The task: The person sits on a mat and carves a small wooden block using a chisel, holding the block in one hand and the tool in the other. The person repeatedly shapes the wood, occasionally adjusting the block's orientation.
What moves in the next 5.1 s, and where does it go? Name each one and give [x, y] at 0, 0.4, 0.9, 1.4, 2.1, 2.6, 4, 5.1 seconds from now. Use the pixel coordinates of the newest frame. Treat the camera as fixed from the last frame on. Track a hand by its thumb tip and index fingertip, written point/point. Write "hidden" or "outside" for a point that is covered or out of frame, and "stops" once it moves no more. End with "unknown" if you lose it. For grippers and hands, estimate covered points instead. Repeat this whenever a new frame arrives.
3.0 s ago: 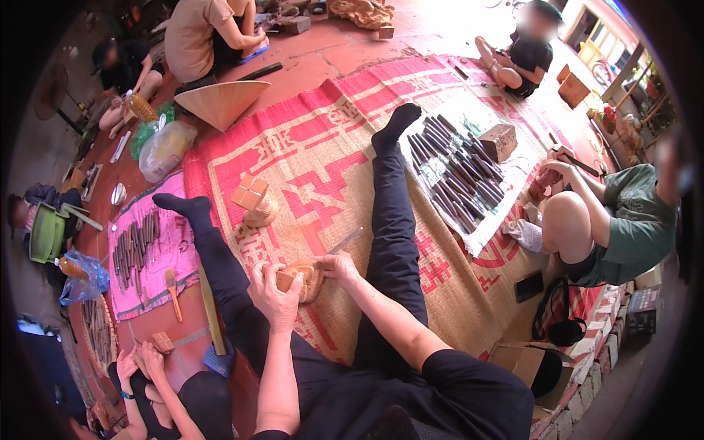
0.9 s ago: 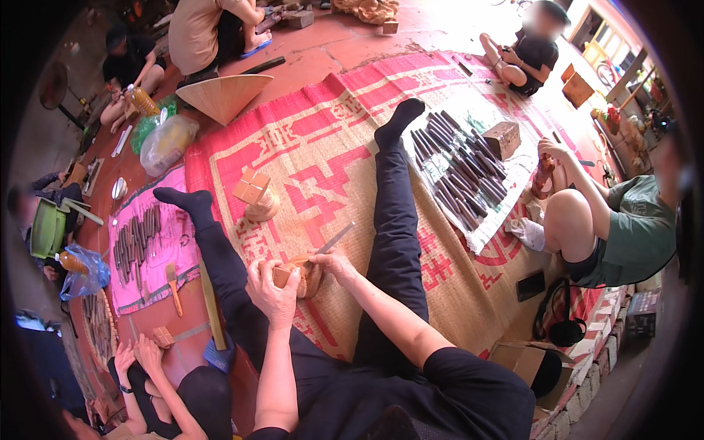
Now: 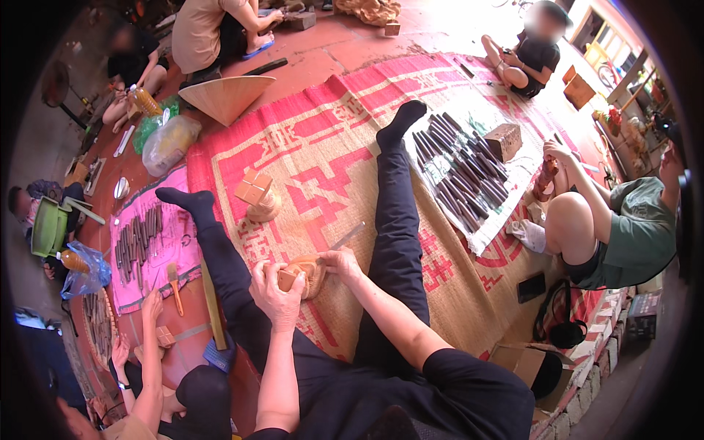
carved wooden figurine with square base: [300, 277] [300, 277] [300, 277] [304, 278] [301, 277] [307, 279] [315, 282] [317, 285]
left hand: [300, 276]/[284, 269] [300, 276]/[283, 268] [301, 277]/[282, 269] [306, 279]/[288, 271] [310, 284]/[292, 274] [322, 281]/[301, 268] [331, 287]/[314, 270] [334, 293]/[318, 278]

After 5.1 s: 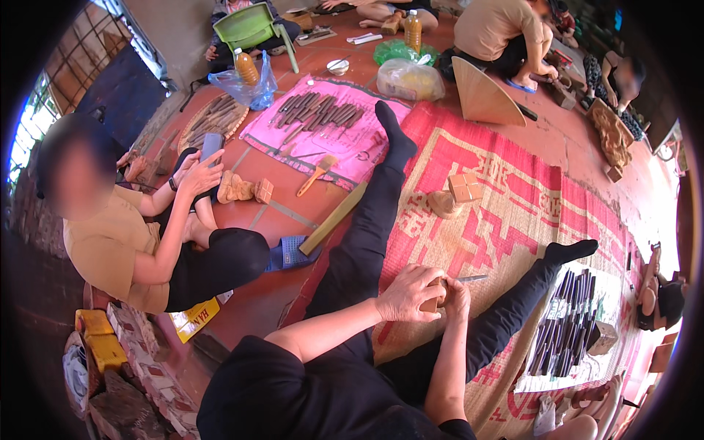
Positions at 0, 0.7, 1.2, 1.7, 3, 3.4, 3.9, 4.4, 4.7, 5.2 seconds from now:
carved wooden figurine with square base: [433, 297] [432, 290] [433, 289] [433, 288] [433, 284] [433, 280] [434, 279] [434, 279] [431, 278] [429, 273]
left hand: [436, 314]/[442, 294] [435, 308]/[440, 287] [436, 308]/[442, 285] [435, 301]/[439, 280] [439, 294]/[440, 273] [439, 289]/[437, 268] [440, 289]/[438, 267] [439, 287]/[436, 268] [437, 277]/[434, 260] [442, 261]/[433, 246]

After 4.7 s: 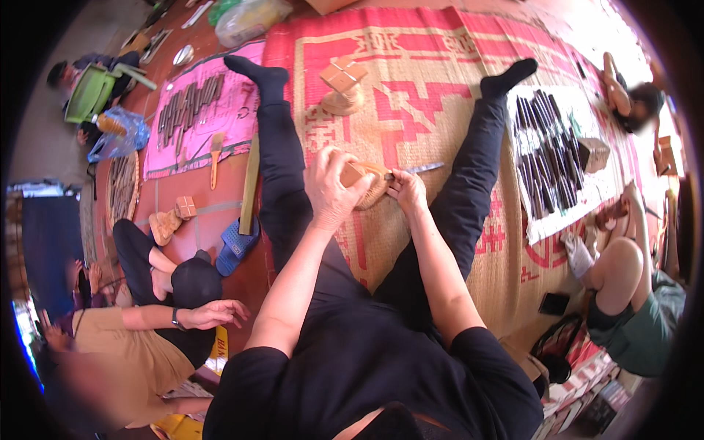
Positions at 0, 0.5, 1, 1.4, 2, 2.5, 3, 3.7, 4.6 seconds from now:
flat metal chisel: [417, 169] [415, 169] [417, 168] [412, 164] [401, 154] [411, 155] [404, 154] [401, 150] [405, 148]
left hand: [368, 177]/[353, 162] [364, 158]/[346, 149] [363, 160]/[346, 139] [349, 155]/[334, 155] [342, 147]/[336, 155] [346, 147]/[339, 156] [345, 149]/[339, 155] [353, 146]/[346, 153] [352, 148]/[346, 155]
right hand: [393, 171]/[392, 170] [391, 165]/[391, 166] [392, 164]/[395, 165] [388, 162]/[386, 163] [375, 163]/[376, 165] [385, 160]/[385, 161] [376, 166]/[375, 165] [375, 161]/[376, 162] [381, 155]/[382, 159]

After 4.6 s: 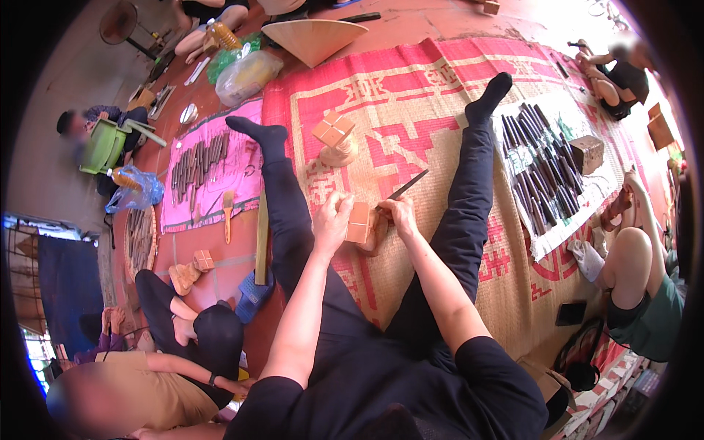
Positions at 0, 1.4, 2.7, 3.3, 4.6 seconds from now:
flat metal chisel: [403, 189] [396, 188] [394, 190] [388, 189] [408, 190]

